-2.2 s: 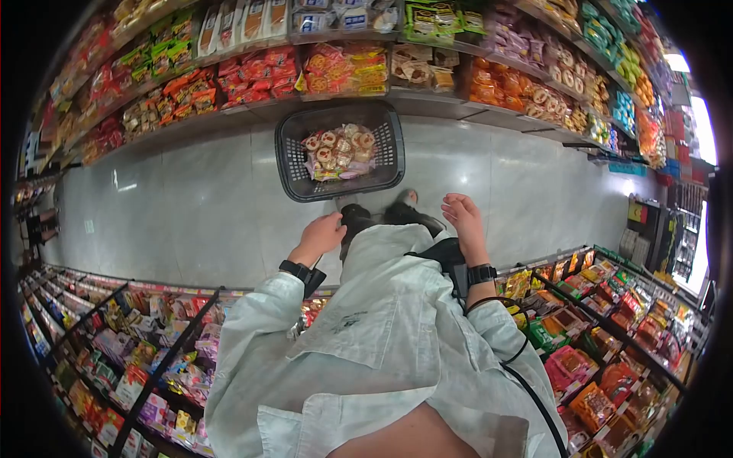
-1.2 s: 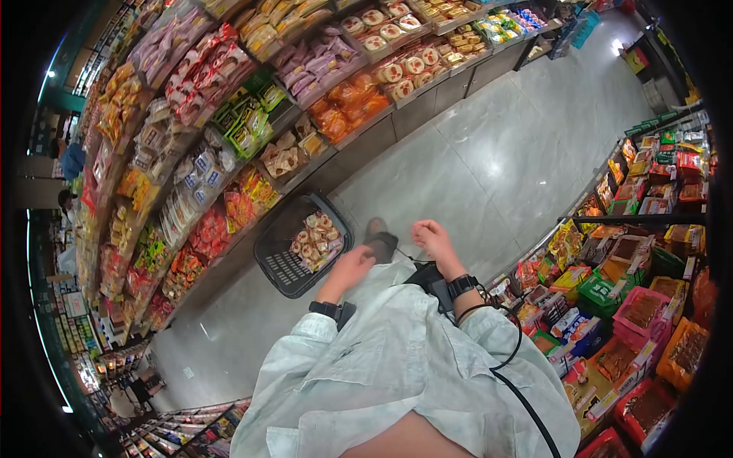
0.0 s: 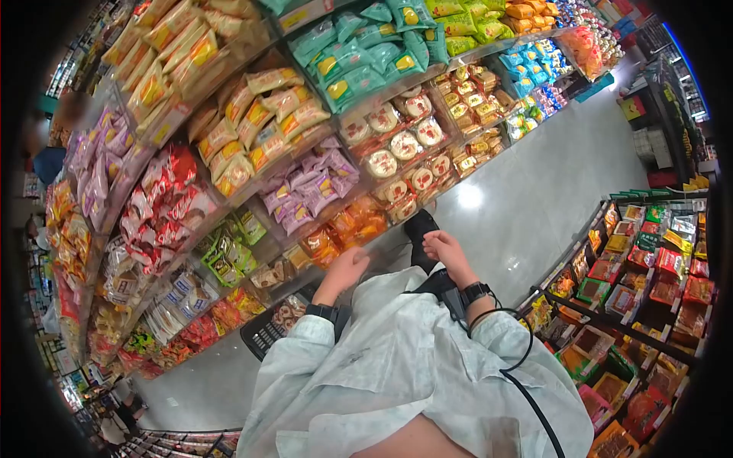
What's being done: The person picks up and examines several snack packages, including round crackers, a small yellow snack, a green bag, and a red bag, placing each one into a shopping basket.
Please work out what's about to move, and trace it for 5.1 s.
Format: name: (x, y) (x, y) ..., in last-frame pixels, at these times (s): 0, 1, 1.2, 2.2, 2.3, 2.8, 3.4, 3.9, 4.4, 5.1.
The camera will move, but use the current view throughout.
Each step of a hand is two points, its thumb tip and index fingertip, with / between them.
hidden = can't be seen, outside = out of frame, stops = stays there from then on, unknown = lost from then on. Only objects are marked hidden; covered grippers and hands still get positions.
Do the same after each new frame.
round cracker pack with red print: (404, 145) (405, 143) (402, 149) (397, 270) (399, 278) (432, 336) (387, 397) (340, 431) (305, 435) (252, 406)
left hand: (368, 261)/(364, 254) (408, 152)/(406, 154) (406, 158)/(403, 160) (394, 287)/(396, 281) (396, 296)/(398, 289) (430, 353)/(430, 345) (394, 409)/(391, 402) (347, 439)/(345, 433) (316, 439)/(317, 436) (264, 418)/(268, 414)
right hand: (429, 237)/(426, 238) (421, 145)/(417, 146) (422, 145)/(418, 146) (418, 283)/(416, 277) (419, 291)/(416, 284) (452, 348)/(447, 339) (405, 400)/(401, 394) (358, 435)/(356, 428) (317, 434)/(318, 430) (265, 405)/(266, 401)

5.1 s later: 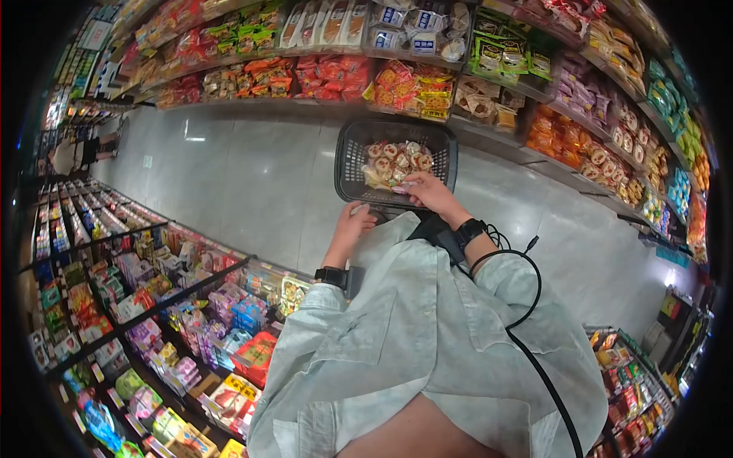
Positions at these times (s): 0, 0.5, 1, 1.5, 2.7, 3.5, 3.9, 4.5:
left hand: (367, 206)/(366, 207) (335, 199)/(339, 200) (347, 193)/(349, 196) (411, 234)/(410, 235) (575, 219)/(569, 220) (635, 182)/(631, 183) (645, 155)/(636, 144) (648, 162)/(644, 160)
right hand: (408, 187)/(406, 185) (400, 200)/(398, 201) (416, 248)/(415, 243) (459, 285)/(458, 280) (584, 287)/(581, 285) (635, 239)/(633, 236) (649, 236)/(647, 234) (665, 217)/(663, 215)

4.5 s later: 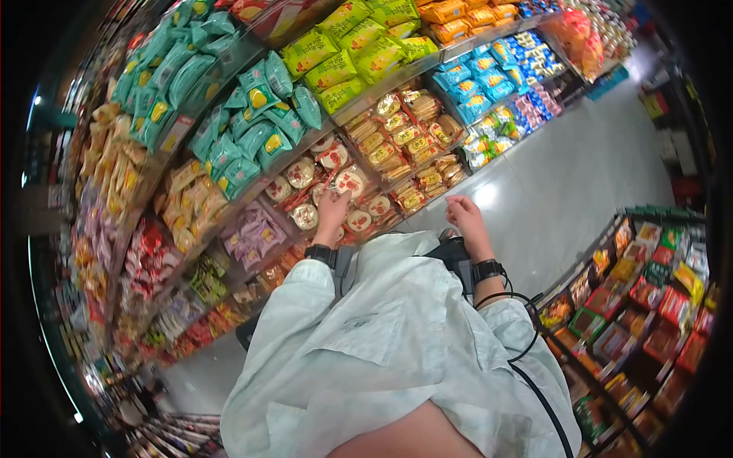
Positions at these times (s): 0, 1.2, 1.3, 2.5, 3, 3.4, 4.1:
round cracker pack with red print: (349, 183) (359, 356) (355, 363) (287, 391) (279, 386) (273, 392) (233, 385)
left hand: (349, 191)/(345, 195) (342, 365)/(347, 356) (339, 372)/(344, 362) (285, 400)/(289, 393) (277, 396)/(281, 392) (275, 402)/(279, 399) (241, 405)/(244, 401)
right hand: (450, 202)/(447, 200) (373, 358)/(372, 355) (366, 366)/(366, 363) (282, 385)/(284, 382) (277, 376)/(279, 375) (268, 383)/(269, 383) (233, 386)/(235, 380)

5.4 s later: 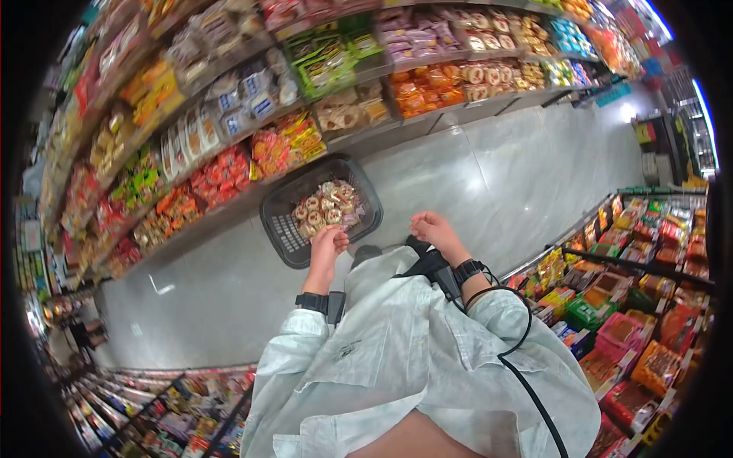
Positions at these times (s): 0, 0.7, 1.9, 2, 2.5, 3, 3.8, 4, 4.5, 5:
small yellow snack pack: hidden hidden hidden hidden (536, 40) (531, 40) (529, 34) (531, 42) (530, 85) (546, 131)
left hand: (336, 229)/(341, 227) (513, 205)/(511, 209) (512, 77)/(511, 82) (508, 73)/(507, 77) (511, 43)/(510, 46) (533, 35)/(522, 37) (525, 29)/(528, 36) (523, 40)/(526, 47) (523, 84)/(521, 86) (543, 133)/(538, 134)
right hand: (417, 225)/(413, 222) (515, 210)/(511, 207) (541, 96)/(537, 96) (539, 87)/(535, 87) (534, 45)/(533, 45) (528, 38)/(529, 42) (533, 37)/(531, 41) (538, 43)/(534, 45) (540, 89)/(537, 91) (553, 134)/(549, 132)

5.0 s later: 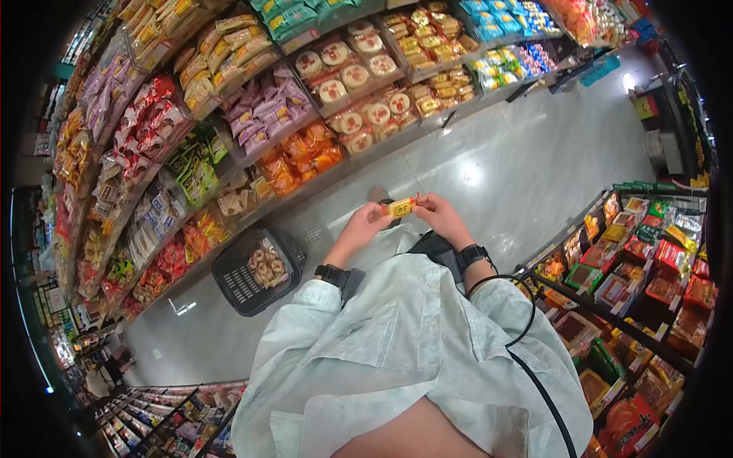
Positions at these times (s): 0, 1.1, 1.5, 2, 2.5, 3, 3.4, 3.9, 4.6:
small yellow snack pack: (401, 208) (289, 348) (263, 355) (219, 348) hidden hidden hidden hidden hidden
left hand: (390, 217)/(385, 217) (289, 356)/(287, 357) (265, 365)/(267, 365) (222, 357)/(225, 357) (202, 340)/(205, 339) (232, 348)/(235, 348) (258, 345)/(261, 344) (300, 332)/(301, 332) (383, 241)/(382, 241)
right hand: (416, 208)/(415, 203) (298, 340)/(301, 338) (267, 349)/(270, 347) (222, 340)/(225, 337) (216, 329)/(216, 325) (254, 355)/(254, 352) (294, 356)/(294, 351) (351, 347)/(350, 343) (437, 275)/(434, 271)

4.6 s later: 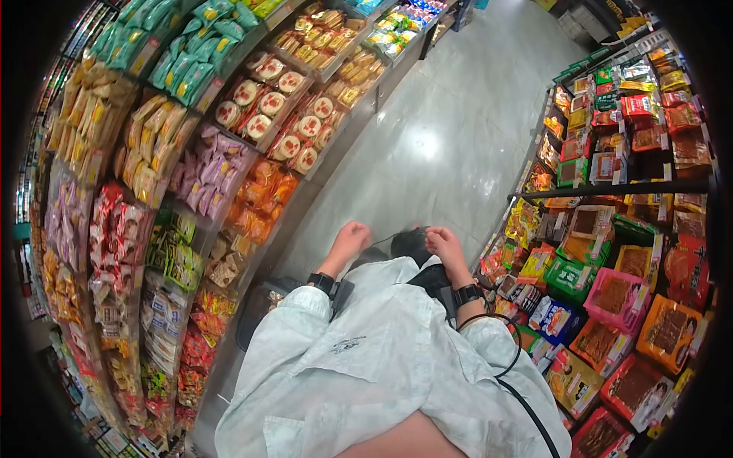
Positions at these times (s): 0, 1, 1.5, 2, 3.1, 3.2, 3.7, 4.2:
small yellow snack pack: hidden (328, 24) (328, 24) (334, 35) (355, 44) (359, 47) (400, 91) (399, 174)
left hand: (367, 230)/(367, 232) (350, 98)/(353, 102) (327, 47)/(330, 50) (331, 43)/(326, 51) (344, 50)/(345, 54) (347, 53)/(348, 57) (395, 96)/(391, 96) (403, 186)/(393, 183)
right hand: (432, 234)/(427, 232) (425, 68)/(421, 68) (351, 9)/(349, 10) (337, 28)/(340, 31) (366, 32)/(365, 38) (370, 34)/(369, 40) (404, 73)/(402, 81) (396, 146)/(396, 157)

